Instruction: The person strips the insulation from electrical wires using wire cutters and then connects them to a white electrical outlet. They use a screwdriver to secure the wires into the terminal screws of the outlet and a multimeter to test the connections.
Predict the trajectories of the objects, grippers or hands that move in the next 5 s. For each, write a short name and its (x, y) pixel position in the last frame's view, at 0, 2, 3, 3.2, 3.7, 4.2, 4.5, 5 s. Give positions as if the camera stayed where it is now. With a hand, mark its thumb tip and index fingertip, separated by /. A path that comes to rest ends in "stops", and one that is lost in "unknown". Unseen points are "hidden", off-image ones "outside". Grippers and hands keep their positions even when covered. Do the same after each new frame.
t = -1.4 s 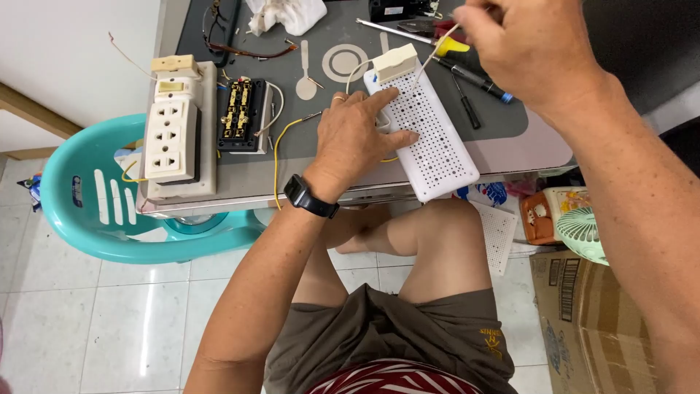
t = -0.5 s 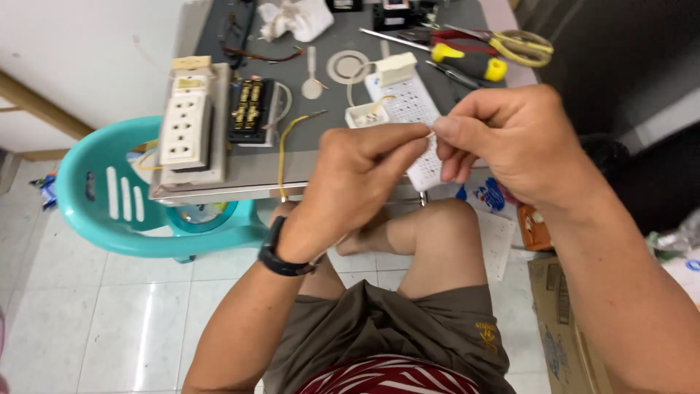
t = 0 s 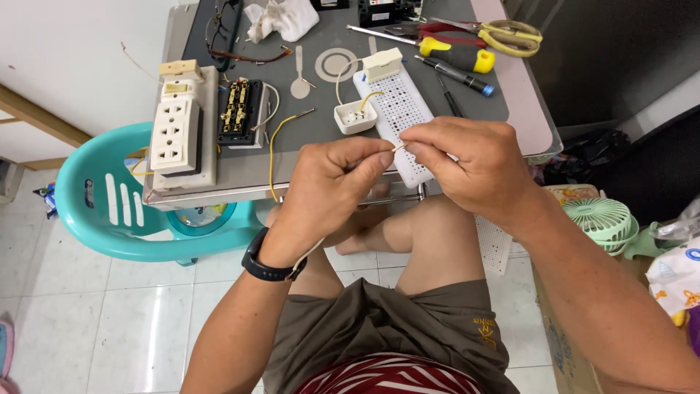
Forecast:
short white wire: (315, 247) (199, 96) (249, 115) (256, 114) (239, 110) (219, 104) hidden hidden
yellow-handled scissors: (494, 34) (508, 45) (269, 76) (269, 80) (295, 93) (294, 77) (285, 85) (283, 90)
left hand: (388, 156)/(397, 160) outside (245, 49)/(259, 49) (242, 54)/(252, 57) (282, 60)/(266, 65) (250, 25)/(266, 23) (256, 39)/(270, 34) (255, 47)/(265, 36)
right hand: (410, 140)/(406, 138) (505, 41)/(465, 48) (239, 70)/(252, 86) (239, 71)/(252, 89) (279, 66)/(279, 92) (261, 64)/(272, 72) (262, 92)/(275, 67) (258, 101)/(275, 71)

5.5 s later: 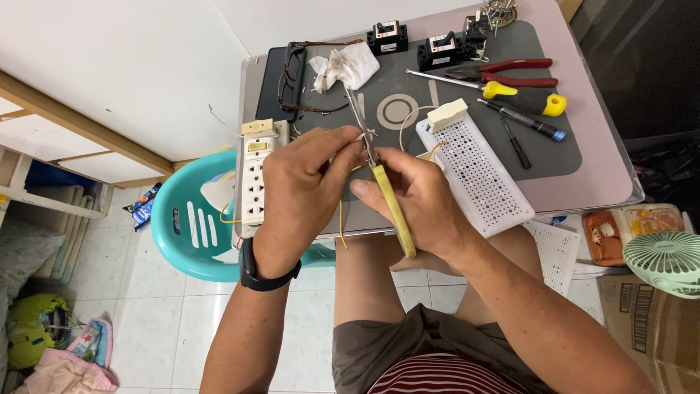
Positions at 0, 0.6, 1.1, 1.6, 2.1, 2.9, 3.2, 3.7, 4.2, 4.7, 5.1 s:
short white wire: hidden (327, 233) hidden hidden hidden (305, 293) (316, 277) (312, 272) (315, 259) (308, 261) (302, 262)
yellow-handled scissors: (381, 175) (402, 194) (414, 213) (429, 233) (432, 237) (423, 238) (426, 247) (416, 237) (408, 222) (357, 148) (466, 122)
left hand: (359, 142)/(363, 130) (368, 167)/(372, 182) (385, 179)/(383, 196) (392, 198)/(397, 197) (401, 219)/(391, 228) (394, 209)/(386, 216) (391, 218)/(382, 250) (374, 205)/(378, 229) (361, 194)/(374, 204) (307, 164)/(317, 155) (277, 203)/(286, 198)
right hand: (357, 186)/(359, 169) (381, 191)/(390, 162) (391, 222)/(397, 198) (403, 246)/(404, 237) (406, 245)/(414, 217) (406, 248)/(409, 222) (406, 250)/(405, 225) (401, 250)/(392, 221) (393, 239)/(383, 235) (340, 127)/(327, 147) (443, 109)/(432, 106)

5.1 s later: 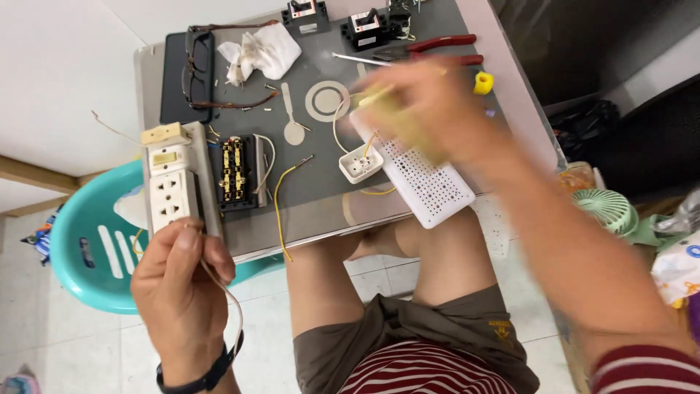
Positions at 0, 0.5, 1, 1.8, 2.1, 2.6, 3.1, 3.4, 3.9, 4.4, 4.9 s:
short white wire: (232, 298) (267, 303) (310, 321) (373, 306) (361, 309) (372, 331) (384, 339) (368, 324) (387, 358) (372, 341) (349, 286)
yellow-handled scissors: (394, 115) (495, 71) stops
left hand: (188, 234)/(199, 224) (245, 256)/(250, 245) (318, 243)/(316, 232) (338, 245)/(345, 253) (346, 294)/(346, 302) (358, 316)/(355, 315) (364, 317)/(359, 312) (368, 318)/(361, 312) (358, 297)/(348, 296) (341, 284)/(339, 291) (330, 265)/(350, 278)
right hand: (370, 100)/(357, 96) (504, 82)/(504, 54) (480, 61)/(493, 42) (369, 306)/(353, 312) (365, 320)/(363, 317) (371, 338)/(374, 341) (371, 338)/(371, 349) (361, 338)/(372, 332) (356, 323)/(359, 333) (345, 319)/(357, 320) (375, 262)/(371, 264)

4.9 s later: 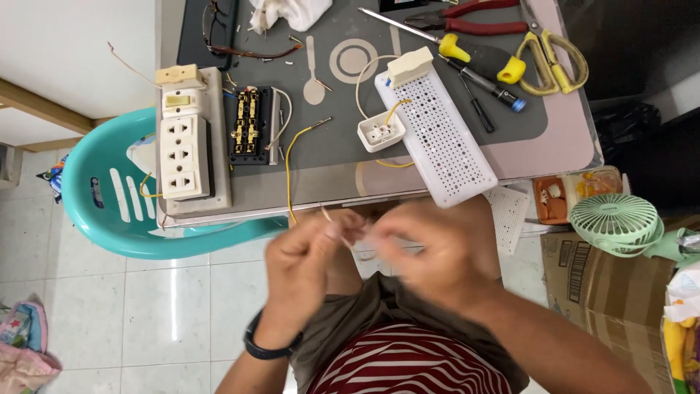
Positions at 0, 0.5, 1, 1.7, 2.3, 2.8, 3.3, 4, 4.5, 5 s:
short white wire: (352, 247) hidden hidden (352, 130) (352, 129) (352, 127) (353, 125) (345, 228) (411, 227) (434, 215)
black precision screwdriver with blue cap: (486, 83) (480, 83) (516, 82) (416, 117) (392, 103) (393, 97) (405, 95) (478, 87) (488, 101) (488, 101)
left hand: (336, 223)/(354, 241) (375, 149)/(356, 116) (368, 150)/(360, 112) (368, 150)/(361, 115) (372, 147)/(358, 111) (371, 147)/(356, 110) (372, 146)/(357, 110) (341, 174)/(360, 147) (410, 187)/(415, 204) (384, 157)/(375, 127)
right hand: (382, 229)/(378, 230) (496, 101)/(508, 91) (547, 73)/(550, 67) (434, 102)/(434, 103) (391, 101)/(368, 79) (380, 98)/(368, 57) (412, 92)/(388, 45) (501, 111)/(487, 101) (407, 199)/(398, 198) (420, 191)/(408, 185)

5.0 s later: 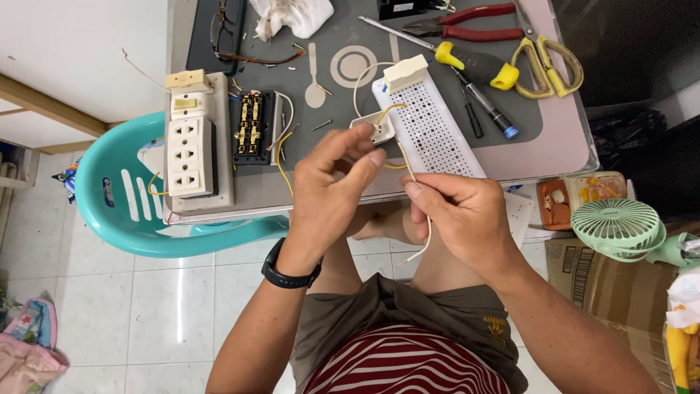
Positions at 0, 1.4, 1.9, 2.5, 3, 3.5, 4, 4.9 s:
short white wire: (425, 210) (436, 176) (442, 204) (442, 194) (486, 122) (419, 86) (410, 76) (406, 78)
left hand: (378, 155)/(369, 125) (365, 150)/(352, 120) (369, 139)/(378, 145) (380, 144)/(388, 154) (378, 140)/(375, 122) (372, 157)/(358, 110) stops
right hand: (413, 187)/(401, 181) (406, 160)/(410, 181) (407, 178)/(403, 191) (404, 171)/(401, 163) (428, 145)/(419, 146) (405, 125)/(402, 134) (397, 121)/(407, 138) (397, 123)/(402, 139)

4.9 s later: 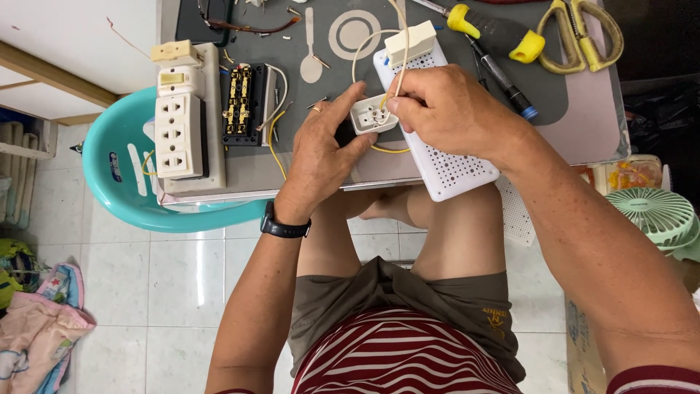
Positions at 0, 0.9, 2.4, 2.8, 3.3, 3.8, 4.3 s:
short white wire: (406, 49) (406, 48) (390, 78) (417, 82) (405, 130) (412, 155) (421, 156)
left hand: (370, 138)/(360, 87) (373, 140)/(361, 85) (374, 138)/(361, 84) (375, 140)/(361, 85) (371, 139)/(363, 87) (371, 138)/(363, 94) (378, 129)/(381, 126)
right hand: (394, 102)/(400, 121) (394, 103)/(399, 119) (386, 110)/(383, 117) (382, 107)/(381, 117) (389, 112)/(411, 137) (382, 134)/(385, 131) (384, 128)/(387, 126)

